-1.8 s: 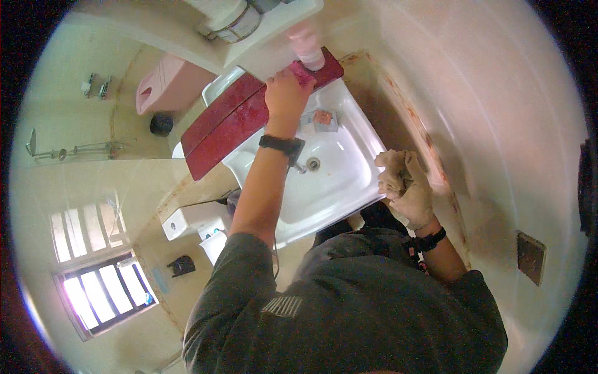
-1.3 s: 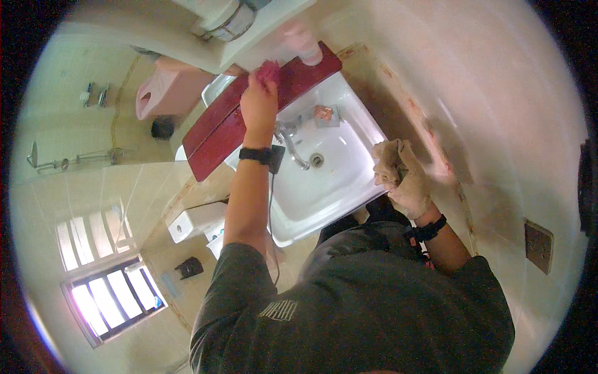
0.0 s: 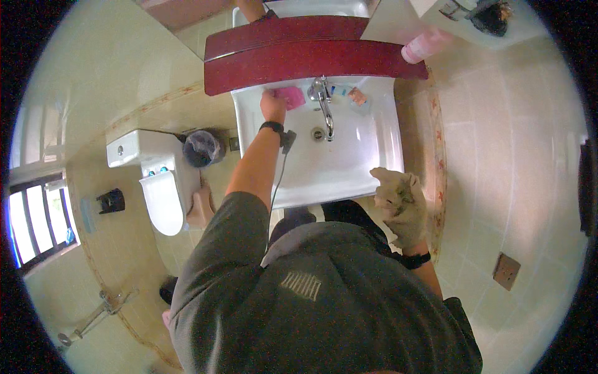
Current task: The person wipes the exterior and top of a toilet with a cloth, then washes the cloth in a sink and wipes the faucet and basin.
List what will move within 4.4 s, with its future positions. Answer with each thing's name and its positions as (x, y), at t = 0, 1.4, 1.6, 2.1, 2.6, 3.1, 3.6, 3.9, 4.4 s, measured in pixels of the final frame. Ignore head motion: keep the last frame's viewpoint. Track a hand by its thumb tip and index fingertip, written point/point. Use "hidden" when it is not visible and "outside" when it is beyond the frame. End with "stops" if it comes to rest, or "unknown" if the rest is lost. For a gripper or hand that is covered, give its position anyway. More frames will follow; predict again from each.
olive-beige cleaning cloth: (400, 201) (457, 156) (442, 100) (346, 64) (400, 68) (387, 68) (383, 66) (388, 69) (389, 70)
pale pink bottle: (423, 46) (309, 140) (262, 177) (220, 221) (221, 207) (253, 171) (286, 159) (307, 141) (313, 135)
left hand: (281, 89)/(275, 89) (320, 143)/(302, 120) (277, 176)/(255, 160) (233, 217)/(212, 208) (243, 197)/(233, 193) (264, 171)/(249, 160) (295, 159)/(285, 147) (311, 145)/(304, 133) (312, 139)/(300, 123)
right hand: (422, 172)/(388, 170) (453, 138)/(457, 117) (440, 79)/(451, 67) (334, 59)/(339, 47) (391, 59)/(398, 51) (365, 55)/(377, 45) (363, 62)/(373, 49) (368, 66)/(373, 52) (373, 67)/(379, 45)

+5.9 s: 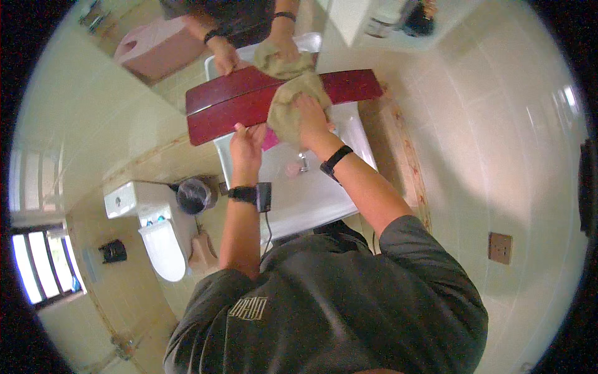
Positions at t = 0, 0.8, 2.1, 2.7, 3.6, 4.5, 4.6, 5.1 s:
olive-beige cleaning cloth: (295, 106) (351, 90) (281, 98) (262, 101) (217, 117) (225, 119) (226, 118) (352, 93)
left hand: (239, 121)/(253, 117) (226, 124)/(240, 117) (192, 138)/(225, 124) (191, 141)/(232, 125) (188, 145)/(222, 120) (179, 148)/(216, 132) (181, 146)/(218, 130) (173, 144)/(213, 125)
right hand: (307, 101)/(307, 97) (356, 86)/(358, 80) (260, 121)/(263, 113) (250, 124)/(251, 113) (214, 135)/(216, 129) (218, 146)/(222, 140) (217, 144)/(222, 139) (339, 100)/(342, 98)

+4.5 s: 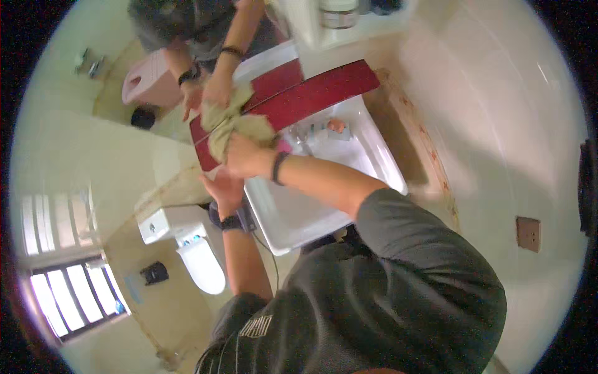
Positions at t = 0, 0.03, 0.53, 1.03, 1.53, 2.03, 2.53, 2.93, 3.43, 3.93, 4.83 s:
olive-beige cleaning cloth: (238, 134) (238, 132) (360, 88) (346, 84) (260, 123) (226, 134) (254, 132) (363, 81) (365, 92) (381, 83) (422, 210)
left hand: (199, 167)/(231, 147) (201, 164)/(234, 145) (192, 164)/(228, 141) (197, 157)/(230, 139) (193, 164)/(220, 148) (194, 168)/(217, 157) (198, 174)/(216, 158) (196, 171)/(213, 153) (213, 150)/(220, 140) (216, 150)/(220, 139) (332, 133)/(335, 134)
right hand: (235, 160)/(239, 154) (234, 158)/(238, 153) (348, 98)/(351, 95) (339, 102)/(345, 100) (256, 142)/(258, 138) (215, 162)/(217, 156) (271, 149)/(264, 145) (356, 96)/(358, 82) (370, 64)/(375, 70) (374, 68)/(376, 69) (419, 202)/(417, 204)

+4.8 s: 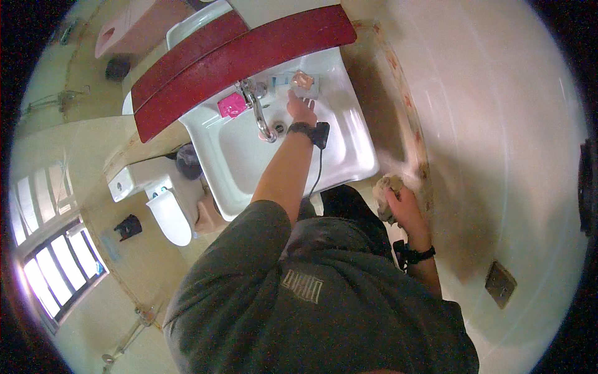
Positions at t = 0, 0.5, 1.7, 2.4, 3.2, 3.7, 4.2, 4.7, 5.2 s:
olive-beige cleaning cloth: (387, 194) (382, 184) (377, 184) (367, 180) (328, 171) (317, 103) (326, 120) (337, 139) (337, 144)
stack of light blue and copper sachets: (298, 84) (292, 79) (299, 86) (280, 79) (255, 46) stops
cream soap bar: (283, 92) (278, 90) (283, 93) (225, 112) (159, 121) (159, 121) (189, 93) (183, 87) (283, 101)
left hand: (291, 88)/(296, 88) (292, 88)/(289, 86) (300, 95)/(290, 93) (287, 94)/(269, 87) (247, 79)/(250, 67) (246, 70)/(225, 45) (248, 71)/(233, 41) (243, 66)/(233, 43) (223, 63)/(218, 56)
right hand: (384, 184)/(382, 184) (379, 181)/(377, 179) (375, 184)/(373, 181) (361, 176)/(364, 175) (327, 168)/(338, 175) (303, 85)/(302, 89) (314, 101)/(310, 102) (328, 122)/(324, 124) (331, 127)/(328, 129)

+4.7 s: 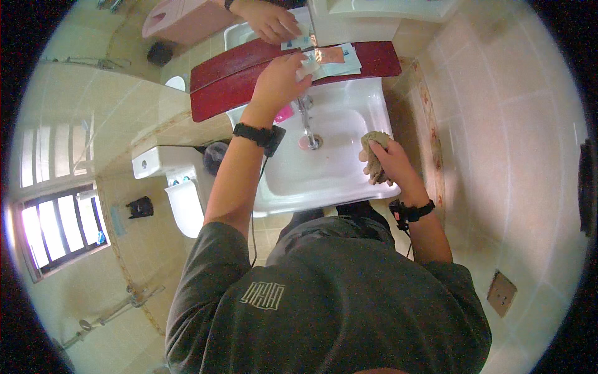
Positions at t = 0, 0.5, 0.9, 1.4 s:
olive-beige cleaning cloth: (375, 155) (374, 160) (393, 190) (407, 215)
cream soap bar: (307, 68) (347, 108) (359, 122) hidden
left hand: (309, 74)/(304, 53) (294, 67)/(290, 60) (358, 137)/(357, 133) (363, 126)/(358, 119)
right hand: (371, 138)/(365, 140) (372, 144)/(367, 146) (392, 176)/(388, 181) (410, 205)/(408, 209)

